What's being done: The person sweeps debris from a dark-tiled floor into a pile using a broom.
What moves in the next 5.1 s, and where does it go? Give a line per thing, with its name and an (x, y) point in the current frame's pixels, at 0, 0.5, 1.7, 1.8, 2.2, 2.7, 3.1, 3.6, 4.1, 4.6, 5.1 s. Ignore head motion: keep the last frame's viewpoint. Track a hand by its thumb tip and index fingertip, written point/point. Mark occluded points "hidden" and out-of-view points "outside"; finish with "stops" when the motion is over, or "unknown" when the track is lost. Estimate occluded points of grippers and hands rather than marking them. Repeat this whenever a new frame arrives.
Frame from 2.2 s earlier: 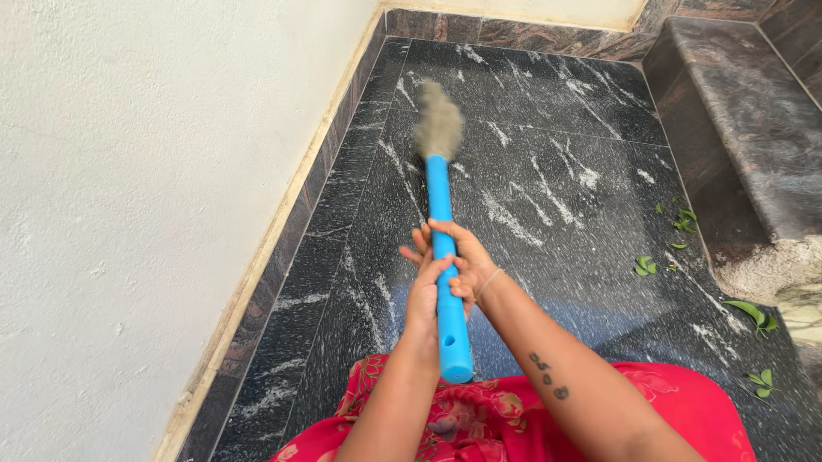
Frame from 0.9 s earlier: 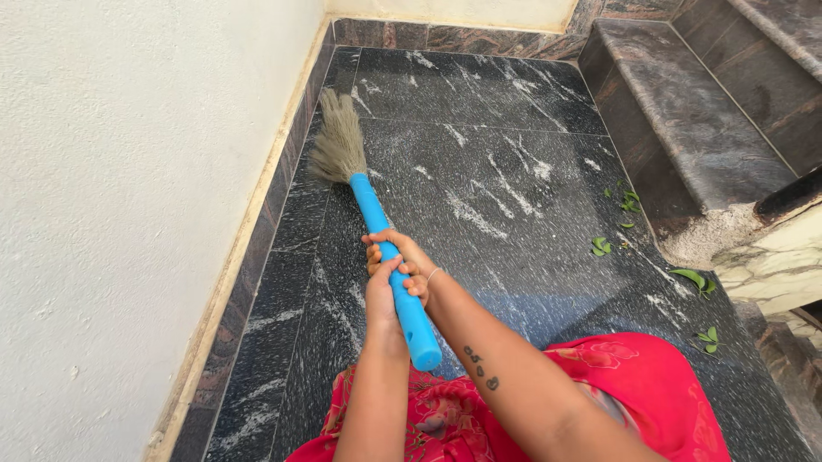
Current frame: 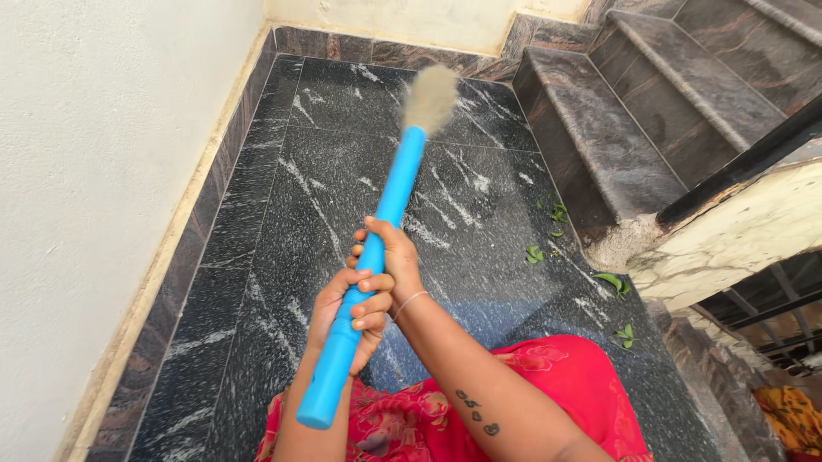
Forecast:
grass broom with blue handle: (392, 205) (386, 227) (461, 249) (463, 245) (381, 226) (381, 215) (395, 208) (417, 236) (306, 226) (418, 227) (365, 207)
small sprig of green leaves: (534, 254) (534, 254) (534, 254) (534, 254) (534, 254) (534, 254) (534, 254) (544, 290) (552, 315) stops
left hand: (364, 271)/(373, 276) (368, 273)/(363, 262) (371, 273)/(386, 271) (370, 272)/(387, 272) (347, 269)/(359, 261) (336, 254)/(355, 234) (382, 258)/(358, 234) (297, 271)/(302, 271) (359, 303)/(321, 306) (406, 299)/(382, 300) (257, 311)/(263, 317)
right hand: (373, 217)/(368, 232) (374, 243)/(370, 259) (427, 246)/(418, 257) (435, 244)/(426, 254) (364, 235)/(361, 249) (388, 236)/(386, 201) (378, 230)/(379, 218) (385, 240)/(385, 235) (302, 246)/(295, 243) (399, 247)/(399, 239) (341, 228)/(336, 221)

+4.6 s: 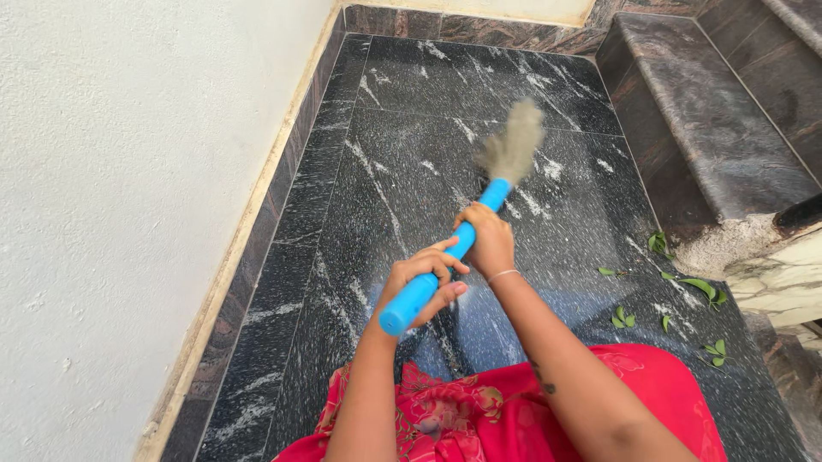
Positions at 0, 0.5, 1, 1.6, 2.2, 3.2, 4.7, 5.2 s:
grass broom with blue handle: (479, 216) (430, 195) (424, 208) (496, 255) (372, 221) (412, 233) (373, 187) (376, 160)
clump of green leaves: (658, 244) (658, 244) (658, 244) (664, 257) (660, 262) stops
left hand: (465, 289)/(442, 289) (330, 295)/(334, 300) (412, 269)/(396, 281) (369, 270)/(376, 276) (412, 284)/(393, 293) (510, 340)/(484, 332) (433, 261)/(398, 195) (441, 276)/(429, 211)
right hand: (457, 234)/(458, 227) (403, 214)/(399, 207) (404, 232)/(401, 223) (463, 267)/(464, 257) (355, 233)/(357, 232) (393, 242)/(396, 232) (420, 238)/(382, 251) (394, 190)/(389, 202)

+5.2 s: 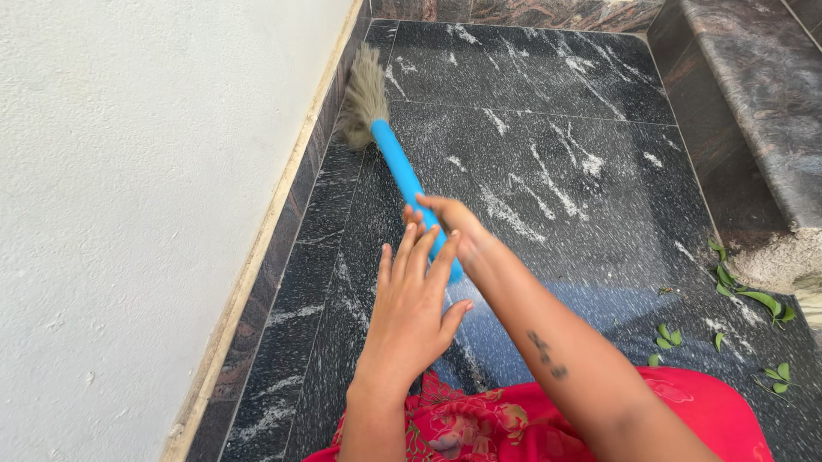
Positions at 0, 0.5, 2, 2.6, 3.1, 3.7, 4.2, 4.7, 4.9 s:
grass broom with blue handle: (399, 164) (531, 121) (477, 213) (475, 180) (518, 199) (513, 183) (575, 216) (455, 205) (487, 162)
left hand: (465, 307)/(453, 236) (491, 306)/(485, 246) (523, 368)/(501, 380) (447, 273)/(458, 256) (418, 256)/(430, 246) (439, 263)/(445, 250) (459, 274)/(466, 262) (492, 278)/(492, 269) (520, 245)/(517, 230)
right hand: (418, 197)/(413, 210) (525, 152)/(514, 159) (464, 245)/(460, 262) (466, 228)/(463, 230) (488, 253)/(491, 261) (559, 216)/(550, 224) (558, 262)/(553, 276) (497, 293)/(484, 283) (526, 239)/(522, 245)

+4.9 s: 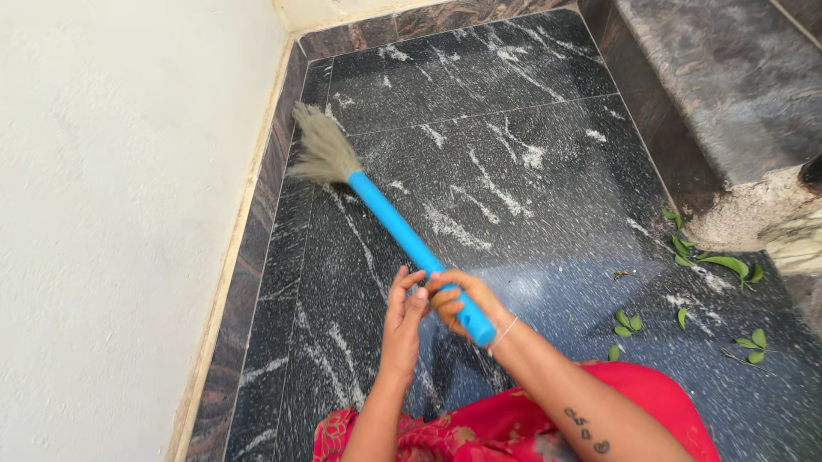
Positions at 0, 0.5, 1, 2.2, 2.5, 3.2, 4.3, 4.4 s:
grass broom with blue handle: (384, 212) (531, 120) (559, 89) (440, 220) (525, 197) (438, 190) (387, 230) (405, 209)
left hand: (416, 292)/(419, 273) (509, 210)/(501, 204) (544, 150)/(515, 128) (503, 319)/(448, 275) (530, 314)/(493, 256) (498, 266)/(447, 236) (487, 286)/(427, 274) (494, 281)/(435, 264)
right hand: (439, 276)/(437, 282) (534, 187)/(506, 187) (567, 186)/(575, 174) (448, 279)/(442, 264) (499, 257)/(499, 245) (484, 255)/(457, 235) (468, 287)/(439, 267) (475, 279)/(447, 257)

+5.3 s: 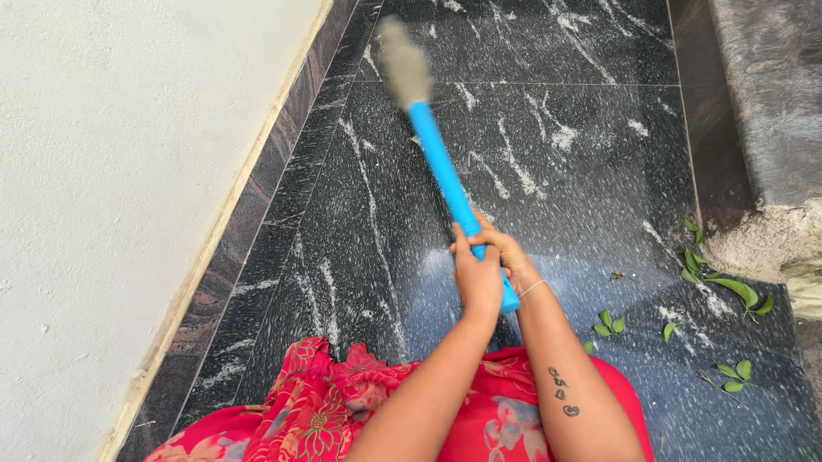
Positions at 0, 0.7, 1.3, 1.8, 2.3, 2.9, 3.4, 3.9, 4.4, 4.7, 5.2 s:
grass broom with blue handle: (438, 157) (569, 148) (559, 168) (376, 226) (355, 175) (264, 191) (417, 154) (321, 206) (201, 226) (239, 219) (307, 214)
left hand: (496, 248)/(457, 222) (539, 236)/(527, 198) (376, 257)/(373, 241) (348, 270)/(353, 261) (332, 256)/(345, 243) (293, 239)/(318, 227) (295, 246)/(315, 228) (248, 355)/(251, 274) (230, 275)/(210, 281) (270, 304)/(242, 309) (281, 293)/(260, 299)
right hand: (475, 239)/(470, 207) (526, 222)/(545, 188) (531, 239)/(549, 218) (398, 318)/(417, 276) (398, 215)/(397, 228) (302, 231)/(302, 248) (442, 182)/(435, 192) (332, 242)/(314, 229) (244, 266)/(239, 218) (268, 231)/(263, 221) (326, 230)/(318, 222)

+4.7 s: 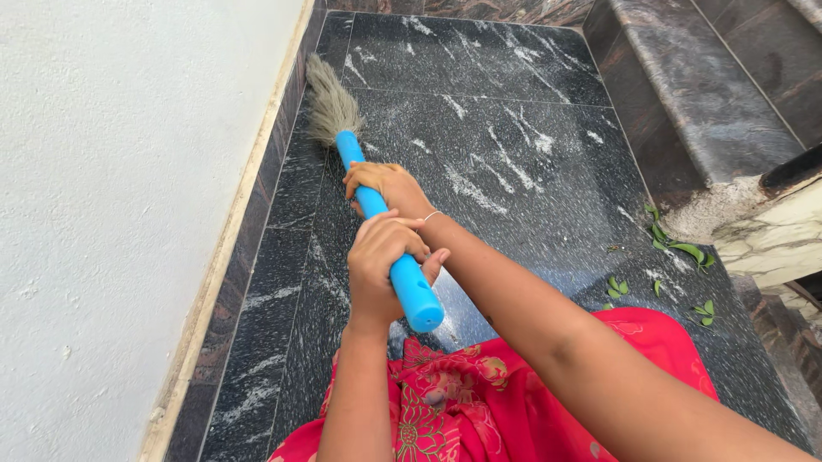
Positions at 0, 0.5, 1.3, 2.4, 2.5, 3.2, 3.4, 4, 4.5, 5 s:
grass broom with blue handle: (362, 180) (411, 181) (374, 178) (449, 158) (401, 149) (490, 162) (538, 204) (347, 170) (450, 176) (490, 179)
left hand: (445, 250)/(418, 257) (418, 252)/(398, 261) (442, 266)/(412, 268) (389, 294)/(377, 234) (407, 260)/(377, 221) (440, 236)/(448, 238) (427, 239)/(447, 239) (386, 262)/(400, 266) (394, 245)/(406, 251) (482, 301)/(480, 315)
right hand: (354, 205)/(352, 194) (398, 209)/(394, 198) (366, 183)/(361, 177) (439, 152)/(440, 150) (390, 151)/(390, 143) (475, 194)/(472, 184) (508, 215)/(506, 207) (346, 200)/(338, 190) (443, 202)/(438, 187) (481, 191)/(481, 188)

